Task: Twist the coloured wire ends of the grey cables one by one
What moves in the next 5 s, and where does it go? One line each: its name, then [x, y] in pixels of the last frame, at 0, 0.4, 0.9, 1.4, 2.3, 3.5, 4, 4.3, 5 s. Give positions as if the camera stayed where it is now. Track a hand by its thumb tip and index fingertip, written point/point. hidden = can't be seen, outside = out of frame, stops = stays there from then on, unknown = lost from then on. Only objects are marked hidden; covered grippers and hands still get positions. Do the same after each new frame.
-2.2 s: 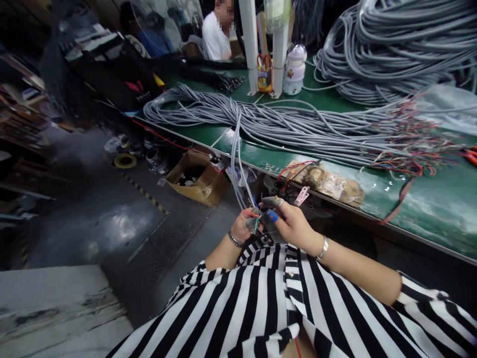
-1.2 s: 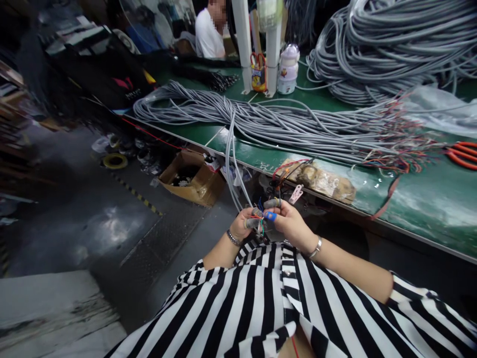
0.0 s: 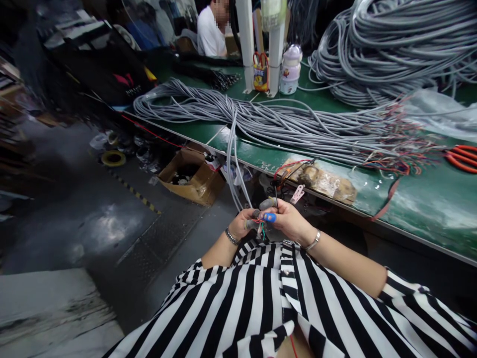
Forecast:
left hand: [257, 224]/[261, 223] [255, 218]/[260, 218] [251, 211]/[257, 216] [257, 223]/[262, 219] [251, 223]/[263, 213] [253, 212]/[257, 215] [255, 220]/[259, 218] [254, 219]/[257, 216] [251, 219]/[256, 218]
right hand: [264, 217]/[264, 208] [264, 212]/[266, 210] [274, 218]/[270, 212] [264, 210]/[264, 201] [261, 207]/[256, 200] [276, 217]/[271, 210] [265, 205]/[270, 198] [267, 207]/[271, 201] [279, 225]/[271, 206]

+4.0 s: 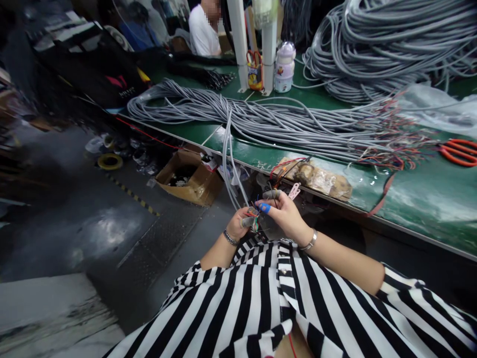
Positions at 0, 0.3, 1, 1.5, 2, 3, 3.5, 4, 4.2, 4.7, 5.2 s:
left hand: [252, 219]/[256, 218] [251, 218]/[254, 215] [248, 219]/[253, 217] [254, 219]/[258, 217] [263, 222]/[265, 223] [279, 202]/[277, 198] [284, 206]/[283, 202] [289, 210]/[287, 205] [287, 210]/[287, 206] [284, 214]/[285, 212] [270, 225]/[271, 223]
right hand: [260, 204]/[266, 197] [263, 207]/[266, 200] [275, 223]/[266, 205] [277, 228]/[263, 205] [284, 220]/[276, 222] [301, 184]/[295, 196] [302, 183]/[293, 197] [301, 182]/[298, 197] [302, 182]/[298, 198] [308, 185]/[296, 199] [303, 192]/[295, 208]

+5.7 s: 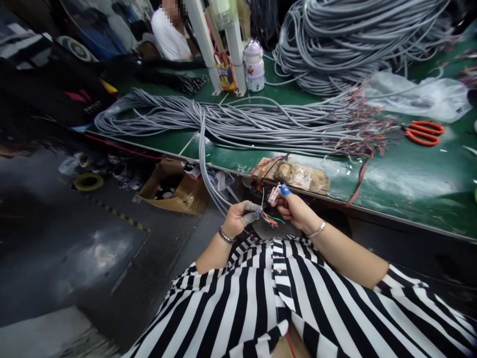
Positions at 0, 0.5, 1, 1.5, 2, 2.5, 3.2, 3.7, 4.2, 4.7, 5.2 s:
left hand: [260, 216]/[260, 211] [263, 210]/[263, 206] [268, 210]/[267, 206] [266, 216]/[266, 212] [251, 222]/[252, 215] [259, 224]/[264, 219] [259, 226]/[262, 225] [256, 230]/[256, 232] [262, 233]/[265, 229] [262, 208]/[263, 206] [267, 211]/[266, 210]
right hand: [280, 185]/[274, 201] [279, 187]/[276, 198] [281, 184]/[276, 197] [285, 186]/[277, 200] [282, 204]/[283, 212] [280, 220]/[278, 222] [278, 219]/[275, 221] [267, 230]/[259, 223] [286, 196]/[291, 207] [276, 185]/[279, 197] [278, 185]/[277, 198]

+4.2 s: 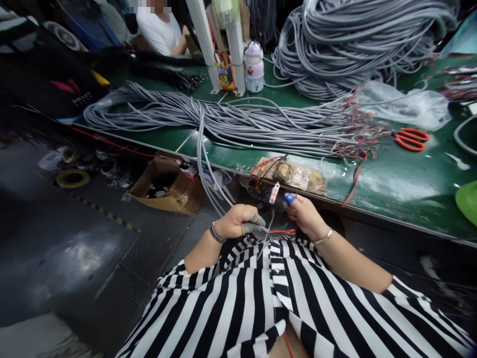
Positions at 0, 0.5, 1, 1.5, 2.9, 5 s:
grey cable with coloured wire ends: [201, 172] [201, 166] [201, 165] [204, 164] [202, 167] [192, 180]
left hand: [261, 232]/[264, 227] [261, 207]/[262, 205] [266, 209]/[265, 209] [263, 222]/[264, 221] [267, 207]/[266, 206] [204, 220]/[201, 217]
right hand: [285, 195]/[289, 206] [276, 184]/[278, 196] [277, 184]/[276, 197] [286, 186]/[279, 200] [280, 182]/[276, 198] unknown

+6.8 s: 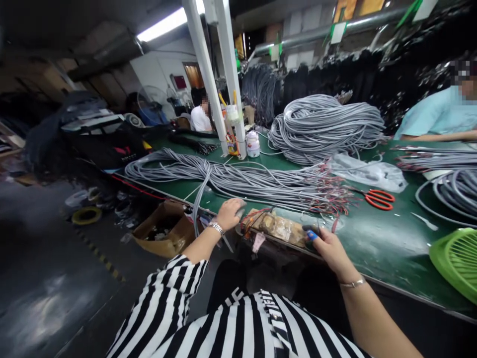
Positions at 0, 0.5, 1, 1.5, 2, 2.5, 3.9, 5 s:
grey cable with coloured wire ends: hidden [221, 178] [217, 209] [211, 227] [217, 225] [195, 245] [202, 236] [201, 230]
left hand: [241, 211]/[246, 205] [247, 189]/[242, 192] [251, 269]/[255, 265] [238, 295]/[242, 297] [242, 288]/[245, 300] [236, 275]/[240, 271] [234, 280]/[237, 282] [247, 261]/[250, 257]
right hand: [308, 232]/[304, 231] [308, 231]/[303, 228] [310, 233]/[305, 228] [279, 260]/[277, 261] [264, 259]/[267, 268] [256, 268]/[256, 269] [249, 277]/[239, 271] [264, 234]/[260, 249]

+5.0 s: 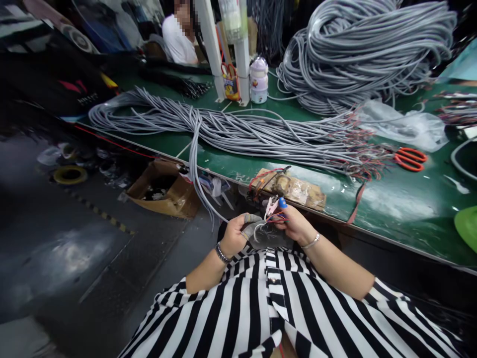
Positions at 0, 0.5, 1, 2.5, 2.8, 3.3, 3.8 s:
grey cable with coloured wire ends: [203, 194] [204, 194] [205, 194] [200, 204] [200, 202] [206, 200] [195, 201]
left hand: [260, 226]/[262, 222] [263, 227]/[265, 224] [260, 235]/[264, 231] [255, 237]/[259, 232] [255, 238]/[257, 233] [255, 249]/[256, 261] [251, 237]/[258, 230]
right hand: [281, 198]/[273, 213] [279, 198]/[270, 208] [283, 200]/[272, 216] [263, 240]/[261, 220] [261, 235]/[260, 238] [267, 242]/[257, 237] [284, 222]/[284, 233]

